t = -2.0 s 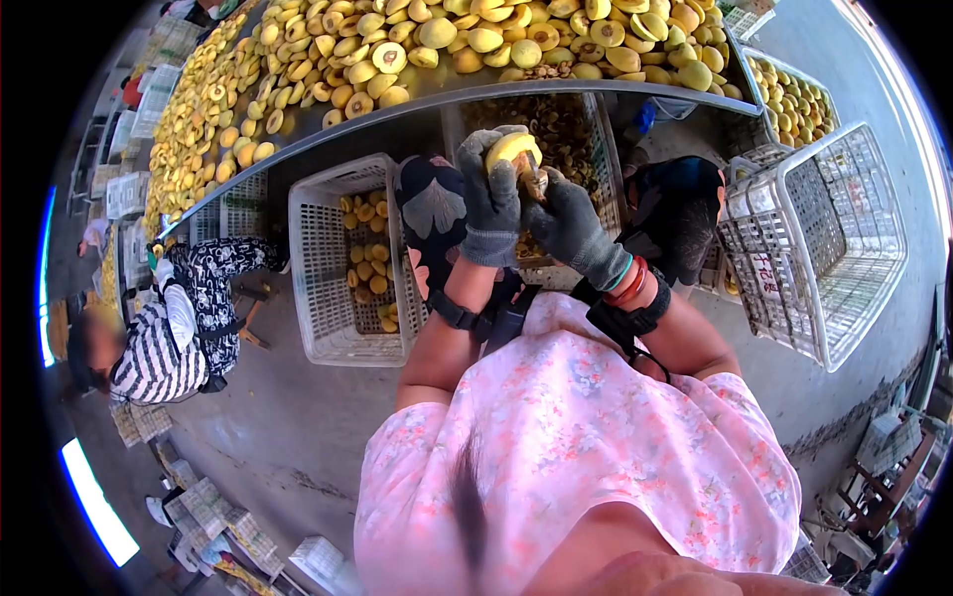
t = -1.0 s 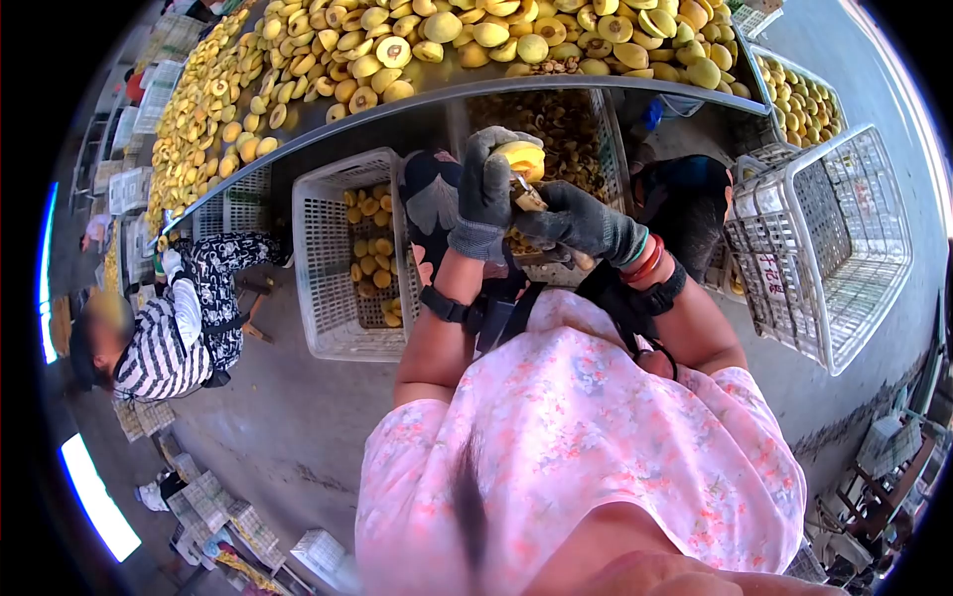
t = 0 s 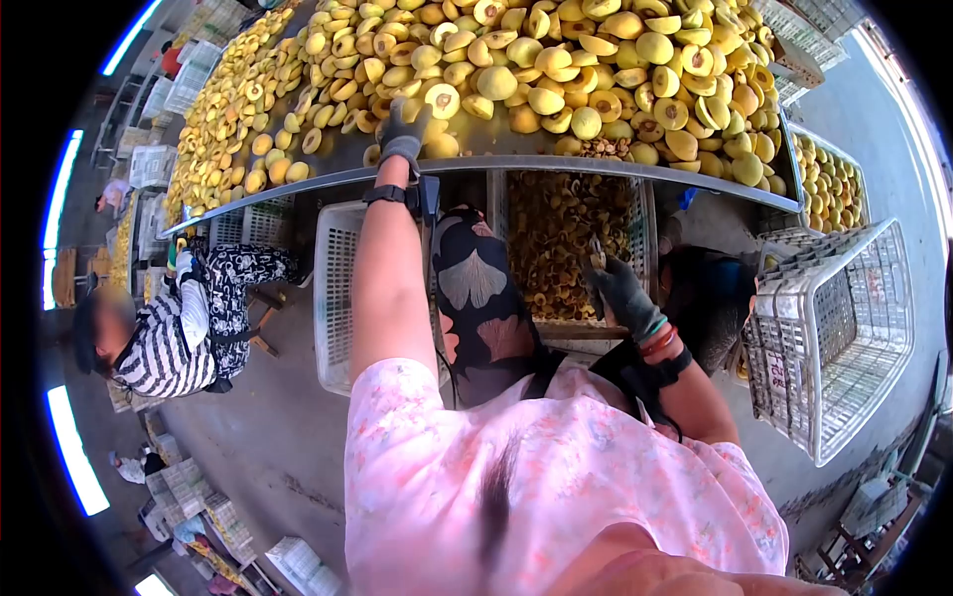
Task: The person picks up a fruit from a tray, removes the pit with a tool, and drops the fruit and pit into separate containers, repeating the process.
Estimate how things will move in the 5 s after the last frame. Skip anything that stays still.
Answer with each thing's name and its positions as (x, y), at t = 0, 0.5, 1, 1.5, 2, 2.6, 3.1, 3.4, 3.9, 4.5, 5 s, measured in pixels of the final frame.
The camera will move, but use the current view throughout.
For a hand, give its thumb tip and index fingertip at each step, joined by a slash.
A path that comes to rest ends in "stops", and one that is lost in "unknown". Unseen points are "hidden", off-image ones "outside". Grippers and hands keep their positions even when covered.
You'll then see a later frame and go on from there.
metal pitting tool with wooden handle: (597, 256) (570, 270) (584, 267) (611, 250) (612, 281) (602, 282) (593, 295) (588, 300) (580, 316) (580, 337) (570, 336)
pale yellow peach half: (441, 100) (467, 120) (506, 153) (565, 208) (601, 283) (593, 292) (587, 289) (592, 292) (586, 305) (595, 326) (584, 324)
left hand: (432, 108)/(401, 98) (483, 96)/(450, 98) (507, 83)/(485, 85) (525, 186)/(558, 163) (566, 260)/(594, 225) (547, 269)/(587, 230) (560, 288)/(576, 234) (553, 266)/(594, 247) (536, 257)/(588, 257) (588, 300)/(600, 294) (583, 299)/(589, 291)
right hand: (584, 271)/(588, 277) (561, 285)/(564, 289) (575, 287)/(579, 286) (601, 270)/(616, 256) (596, 305)/(612, 288) (588, 305)/(586, 287) (579, 328)/(578, 296) (579, 331)/(576, 300) (572, 352)/(565, 325) (577, 361)/(565, 348) (568, 357)/(559, 349)

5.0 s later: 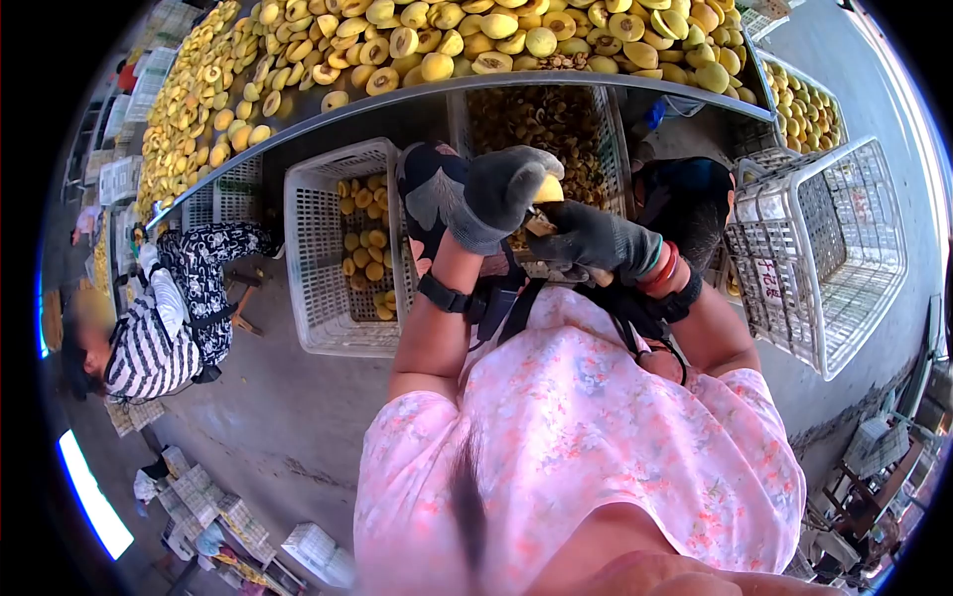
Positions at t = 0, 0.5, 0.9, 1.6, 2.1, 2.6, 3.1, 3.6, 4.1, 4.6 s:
metal pitting tool with wooden handle: (539, 225) (518, 209) (553, 123) (561, 174) (574, 204) (570, 203) (572, 209) (577, 157) (577, 156) (566, 167)
pale yellow peach half: (546, 189) (433, 161) (309, 249) hidden hidden hidden hidden hidden hidden hidden
yellow peach half: (491, 63) (491, 63) (491, 63) (491, 63) (491, 63) (491, 63) (502, 61) (521, 62) (557, 132) (559, 137)
left hand: (543, 168)/(552, 171) (376, 133)/(435, 132) (289, 232)/(282, 237) (546, 158)/(538, 155) (498, 110)/(484, 111) (497, 46)/(465, 43) (513, 62)/(484, 52) (520, 48)/(508, 46) (518, 105)/(554, 102) (533, 135)/(545, 114)
right hand: (539, 247)/(529, 242) (523, 241)/(525, 224) (538, 133)/(536, 142) (560, 199)/(559, 192) (574, 231)/(570, 217) (576, 227)/(576, 213) (570, 228)/(572, 217) (575, 185)/(586, 165) (566, 181)/(575, 159) (552, 194)/(571, 169)

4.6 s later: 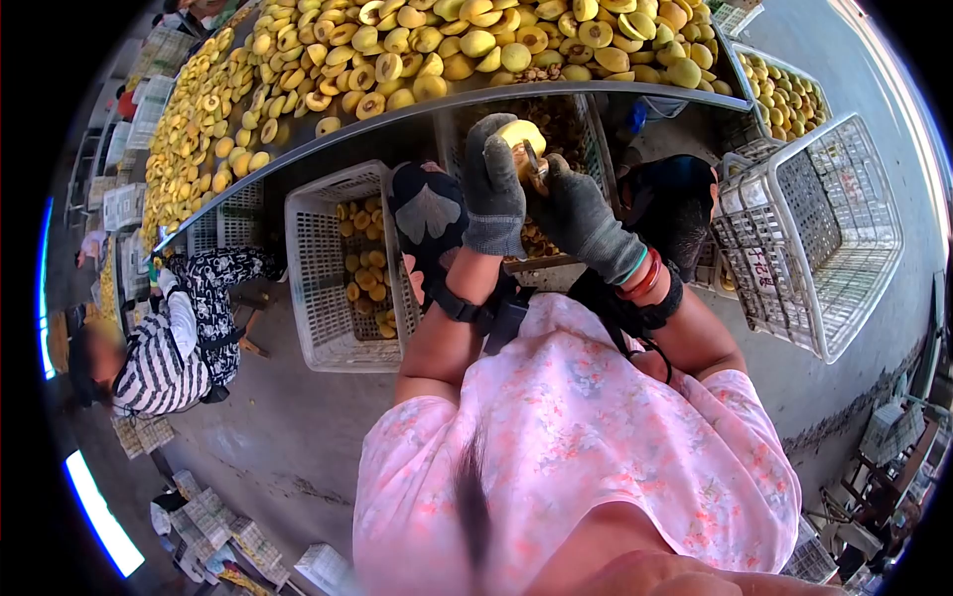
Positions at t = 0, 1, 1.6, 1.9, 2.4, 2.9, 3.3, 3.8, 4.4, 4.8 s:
metal pitting tool with wooden handle: (536, 171) (526, 173) (521, 192) (519, 210) (516, 175) (469, 192) (486, 190) (529, 188) (547, 186) (533, 179)
yellow peach half: (520, 142) (510, 143) (517, 158) (523, 169) (418, 162) (446, 168) (468, 172) hidden hidden hidden
yellow peach half: (429, 89) (429, 89) (429, 89) (429, 89) (429, 89) (429, 89) (429, 89) (429, 89) (429, 89) (449, 70)
left hand: (495, 141)/(510, 123) (491, 152)/(501, 125) (484, 149)/(511, 137) (492, 150)/(526, 148) (356, 157)/(411, 134) (396, 162)/(431, 146) (429, 162)/(455, 147) (319, 180)/(307, 183) (450, 91)/(424, 74) (453, 76)/(427, 53)
right hand: (525, 197)/(542, 173) (518, 203)/(531, 169) (514, 225)/(508, 195) (510, 238)/(497, 227) (509, 203)/(503, 191) (470, 219)/(480, 191) (487, 217)/(487, 195) (531, 212)/(533, 190) (543, 203)/(554, 184) (537, 196)/(547, 181)

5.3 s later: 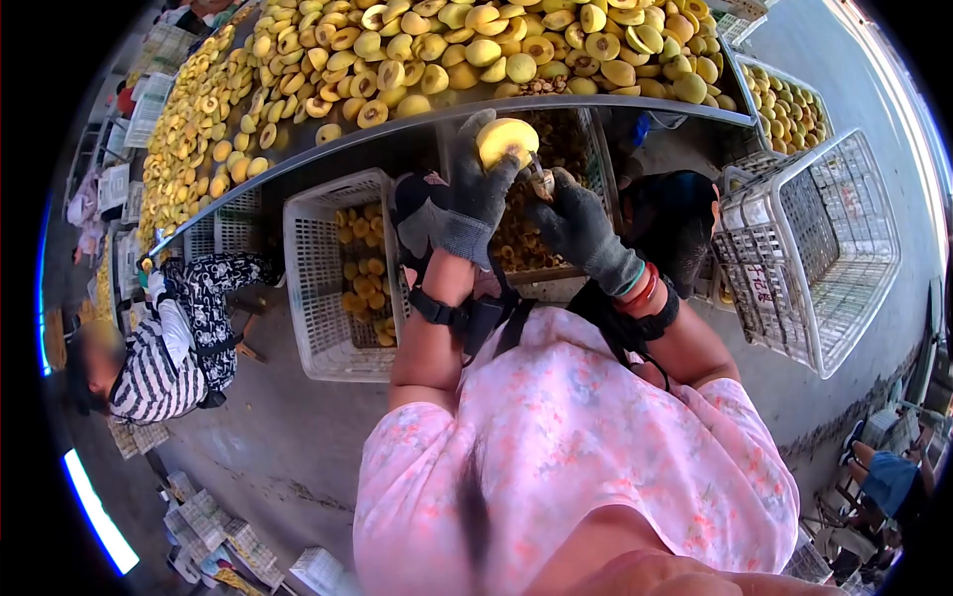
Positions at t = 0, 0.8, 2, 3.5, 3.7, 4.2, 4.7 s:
metal pitting tool with wooden handle: (541, 180) (547, 192) (538, 192) (529, 187) (531, 189) (525, 202) (519, 232)
yellow peach half: (506, 143) (518, 169) (513, 174) (509, 169) (510, 174) (514, 180) (511, 203)
left hand: (515, 152)/(490, 120) (521, 178)/(501, 153) (525, 192)/(501, 149) (508, 180)/(494, 145) (522, 188)/(500, 148) (492, 177)/(503, 151) (451, 182)/(509, 176)
right hand: (536, 204)/(536, 189) (534, 216)/(546, 192) (519, 221)/(525, 196) (514, 210)/(522, 186) (512, 213)/(517, 186) (520, 236)/(508, 226) (515, 260)/(506, 251)

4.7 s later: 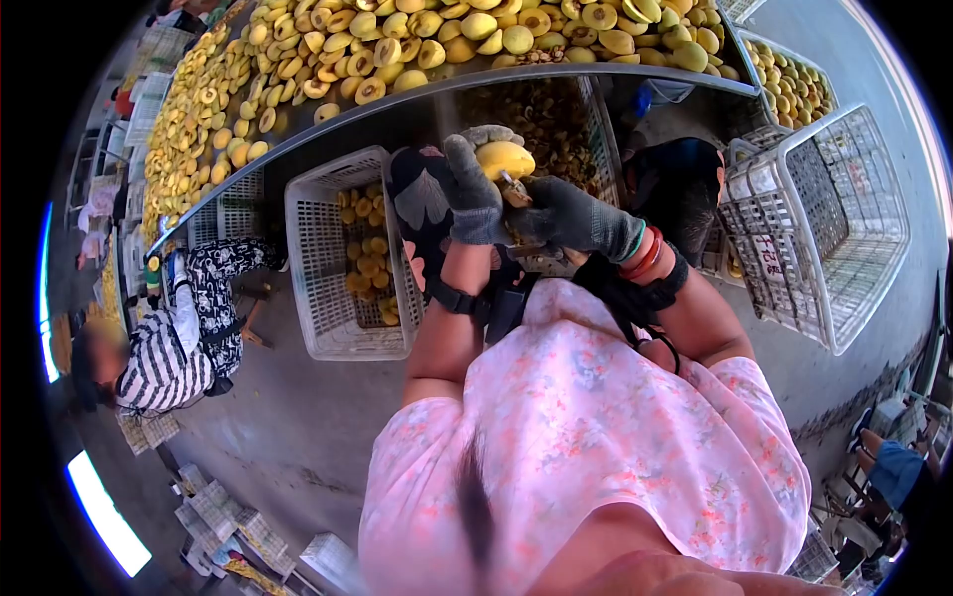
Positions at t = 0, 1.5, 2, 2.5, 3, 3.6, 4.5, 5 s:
metal pitting tool with wooden handle: (515, 192) (525, 118) (574, 197) (582, 183) hidden hidden hidden hidden
yellow peach half: (505, 159) (362, 208) (326, 293) hidden hidden hidden hidden hidden
left hand: (443, 141)/(503, 136) (359, 222)/(389, 211) (309, 284)/(310, 290) (401, 139)/(391, 126) (391, 118)/(384, 108) (388, 88)/(381, 83) (374, 110)/(367, 105) (364, 85)/(351, 86)
right hand: (512, 221)/(502, 213) (517, 127)/(527, 131) (565, 200)/(572, 200) (575, 177)/(581, 173) (554, 128)/(556, 122) (568, 97)/(569, 92) (506, 129)/(507, 122) (507, 115)/(500, 112)

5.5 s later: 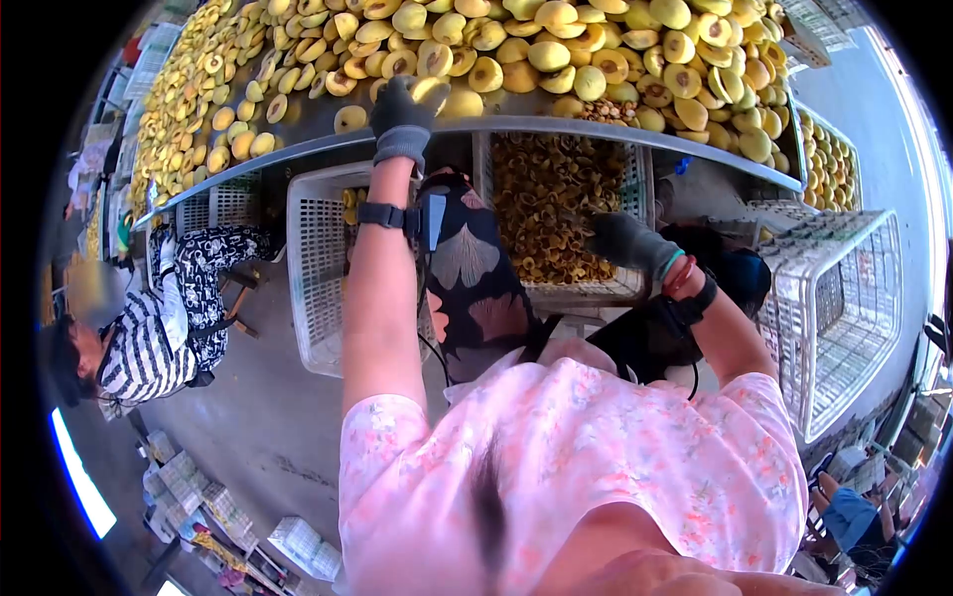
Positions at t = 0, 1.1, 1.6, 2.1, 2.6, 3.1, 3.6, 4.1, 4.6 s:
metal pitting tool with wooden handle: (587, 228) hidden hidden (570, 248) (588, 306) (590, 310) (594, 312) (585, 300) (586, 308)
orange-yellow peach half: (427, 95) (464, 190) (472, 189) (518, 236) (564, 289) (578, 295) (584, 302) (585, 290) (592, 289)
left hand: (444, 88)/(407, 81) (456, 190)/(455, 175) (474, 197)/(467, 171) (510, 247)/(518, 220) (536, 293)/(559, 247) (554, 315)/(570, 259) (560, 334)/(581, 262) (554, 300)/(582, 259) (570, 303)/(586, 257)
right hand: (590, 244)/(593, 233) (545, 187)/(543, 179) (542, 177)/(537, 163) (568, 276)/(569, 243) (575, 325)/(589, 298) (576, 332)/(584, 307) (575, 336)/(590, 308) (567, 328)/(586, 290) (568, 333)/(579, 300)

